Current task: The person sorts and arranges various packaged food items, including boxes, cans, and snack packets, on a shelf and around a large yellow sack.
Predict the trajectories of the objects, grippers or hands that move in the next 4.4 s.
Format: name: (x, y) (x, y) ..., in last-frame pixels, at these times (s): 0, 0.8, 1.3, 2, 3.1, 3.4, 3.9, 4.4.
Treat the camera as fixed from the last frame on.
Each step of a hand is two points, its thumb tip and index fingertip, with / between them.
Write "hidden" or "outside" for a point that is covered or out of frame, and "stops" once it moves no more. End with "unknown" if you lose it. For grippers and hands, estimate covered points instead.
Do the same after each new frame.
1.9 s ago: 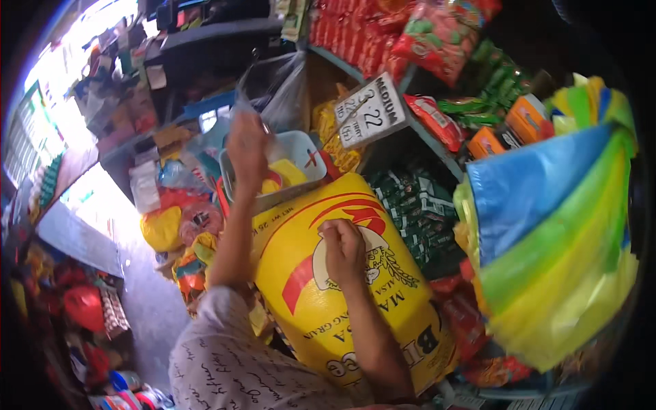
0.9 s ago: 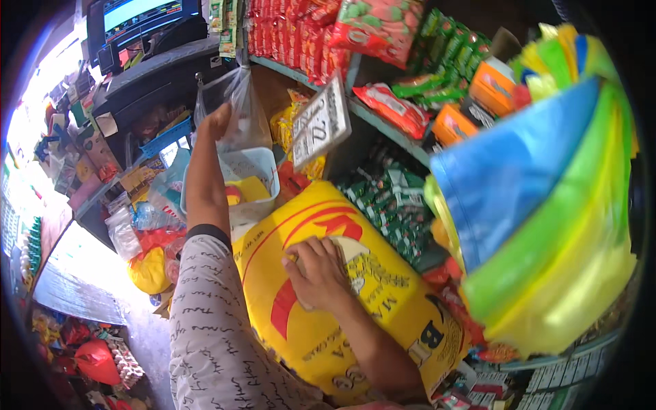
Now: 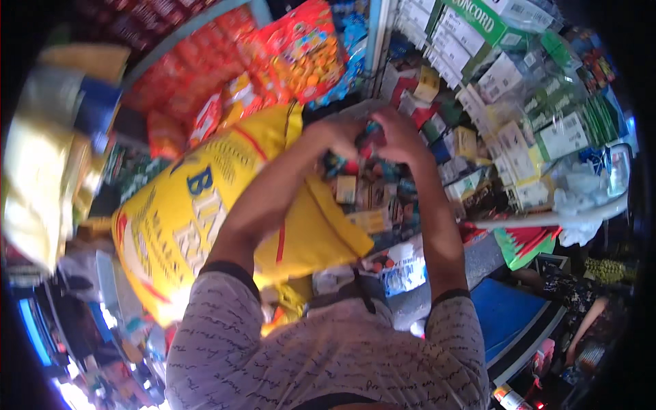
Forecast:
dark cigarette pack: (369, 138) (354, 116) (391, 95) (384, 81) (364, 112) (364, 112) hidden hidden
teal cigarette carton in clear wrap: hidden hidden hidden (369, 167) (369, 167) (399, 177) (424, 148) (369, 95)
left hand: (352, 153)/(356, 128) (338, 120)/(338, 108) (352, 105)/(353, 88) (362, 92)/(362, 88) (349, 151)/(355, 139) (364, 173)/(385, 143) (388, 145)/(390, 125) (372, 94)/(376, 68)
right hand: (369, 139)/(367, 121) (364, 127)/(363, 104) (385, 115)/(397, 83) (373, 85)/(390, 62) (381, 139)/(389, 108) (403, 190)/(408, 155) (429, 166)/(461, 157) (379, 119)/(400, 98)

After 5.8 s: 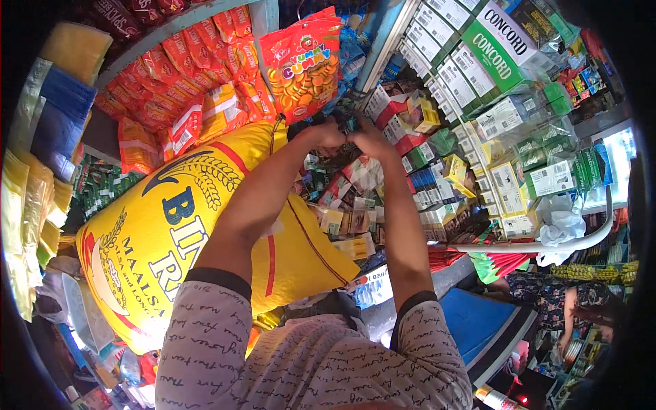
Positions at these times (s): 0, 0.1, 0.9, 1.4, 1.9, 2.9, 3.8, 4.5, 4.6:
red and white cigarette carton in clear wrap: (354, 174) (354, 174) (354, 174) (354, 174) (354, 174) (396, 216) (356, 187) (391, 213) (391, 213)
teal cigarette carton in clear wrap: (346, 123) (341, 123) (349, 135) (346, 133) (343, 137) (353, 138) (355, 141) (347, 139) (347, 139)
left hand: (344, 143)/(335, 133) (341, 143)/(334, 139) (347, 150)/(334, 141) (342, 154)/(330, 127) (343, 154)/(332, 130) (347, 150)/(333, 124) (339, 152)/(326, 133) (343, 159)/(328, 153) (345, 161)/(331, 156)
right hand: (345, 141)/(352, 120) (344, 114)/(355, 109) (355, 123)/(364, 118) (352, 139)/(349, 123) (353, 136)/(353, 133) (405, 238)/(415, 234) (362, 170)/(378, 161) (363, 115)/(350, 99) (363, 116)/(351, 102)

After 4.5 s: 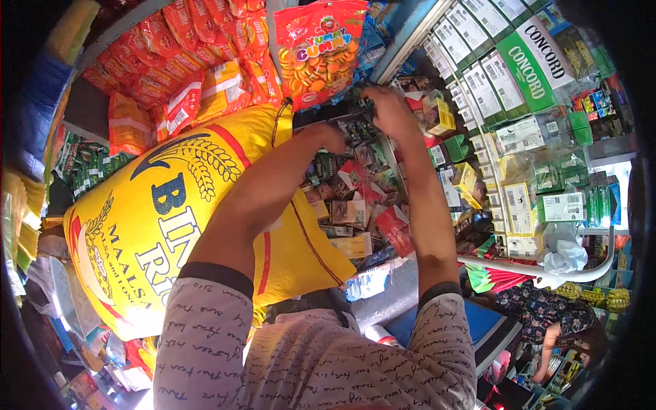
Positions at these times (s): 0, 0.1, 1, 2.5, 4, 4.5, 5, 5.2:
red and white cigarette carton in clear wrap: (395, 228) (395, 228) (395, 228) (395, 228) (395, 228) (392, 209) (411, 205) (411, 205)
left hand: (351, 152)/(335, 144) (352, 154)/(338, 147) (350, 157)/(334, 146) (328, 162)/(326, 161) (332, 150)/(326, 136) (340, 154)/(332, 142) (320, 143)/(316, 136) (316, 144)/(312, 137)
right hand: (378, 110)/(366, 92) (378, 111)/(367, 94) (377, 149)/(378, 136) (407, 249)/(412, 225) (355, 128)/(356, 111) (352, 175)/(363, 173) (336, 167)/(341, 155) (327, 184)/(330, 166)

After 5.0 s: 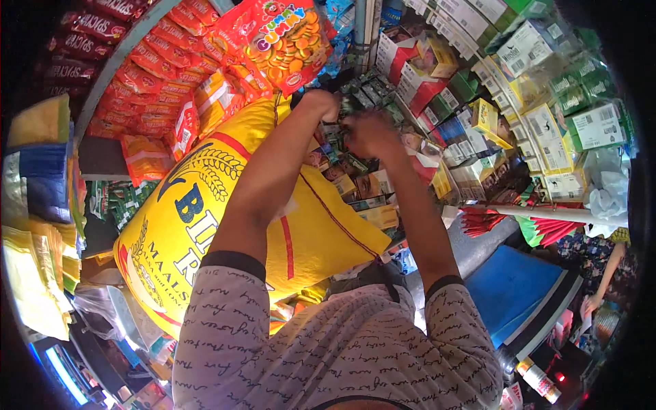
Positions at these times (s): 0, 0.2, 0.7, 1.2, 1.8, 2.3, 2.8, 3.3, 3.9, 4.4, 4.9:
yellow cigarette pack with picture warning: hidden hidden hidden (327, 148) (323, 156) (372, 134) (425, 133) stops
left hand: (331, 119)/(327, 113) (327, 121)/(323, 115) (333, 130)/(328, 124) (332, 129)/(328, 122) (324, 124)/(322, 118) (332, 124)/(328, 117) (330, 127)/(318, 121) (325, 133)/(324, 122) (329, 131)/(324, 126) (340, 131)/(334, 117) (344, 115)/(329, 112)
right hand: (352, 138)/(355, 125) (348, 157)/(348, 139) (367, 142)/(380, 134) (354, 126)/(362, 111) (332, 162)/(339, 144) (377, 148)/(394, 128) (335, 155)/(332, 151) (348, 135)/(350, 128) (360, 156)/(355, 134) (366, 166)/(351, 142) (451, 196)/(466, 184)

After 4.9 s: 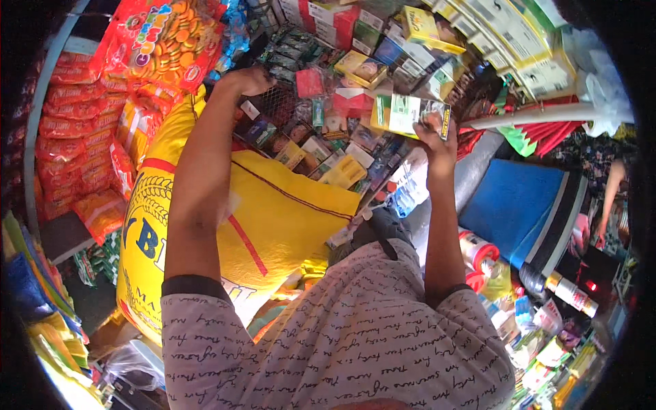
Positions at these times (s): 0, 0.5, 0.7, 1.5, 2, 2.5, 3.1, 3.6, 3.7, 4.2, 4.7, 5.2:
yellow, green and white cigarette carton: (408, 115) (449, 96) (459, 84) (443, 93) stops
green cigarette pack: hidden hidden hidden hidden (367, 186) (404, 154) (252, 74) (263, 81) stops
left hand: (273, 83)/(259, 86) (275, 85)/(262, 87) (274, 85)/(268, 86) (261, 95)/(254, 94) (264, 96)/(252, 88) (251, 81)/(253, 76) (245, 65)/(245, 67) (241, 89)/(243, 84) (244, 92)/(245, 86) (255, 97)/(250, 85) (276, 121)/(271, 112) (286, 151)/(300, 131)
right hand: (413, 128)/(427, 109) (446, 120)/(461, 91) (440, 107)/(452, 81) (408, 162)/(396, 131) (360, 212)/(359, 193) (393, 180)/(423, 139) (251, 83)/(252, 56) (286, 102)/(285, 76) (325, 116)/(322, 84) (342, 113)/(347, 91) (350, 136)/(343, 126) (326, 159)/(309, 140)

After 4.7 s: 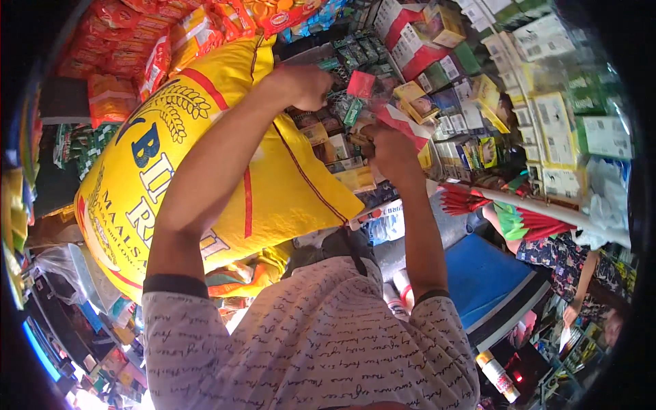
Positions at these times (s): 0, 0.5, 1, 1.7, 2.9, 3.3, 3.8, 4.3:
green cigarette pack: (328, 65) (328, 65) (328, 65) (328, 65) (305, 49) (304, 48) (328, 69) hidden
tan and white cigarette pack: (339, 147) (333, 142) (352, 149) (369, 121) hidden hidden hidden hidden
left hand: (317, 102)/(316, 93) (313, 133)/(332, 122) (307, 133)/(312, 120) (294, 114)/(298, 110) (318, 107)/(326, 77) (319, 122)/(321, 104) (302, 93)/(305, 75) (294, 91)/(292, 84)
right hand: (372, 149)/(370, 137) (341, 159)/(334, 134) (354, 155)/(353, 135) (330, 145)/(327, 139) (323, 45)/(322, 30) (310, 60)/(304, 42) (340, 72)/(324, 50) (334, 54)/(325, 41)

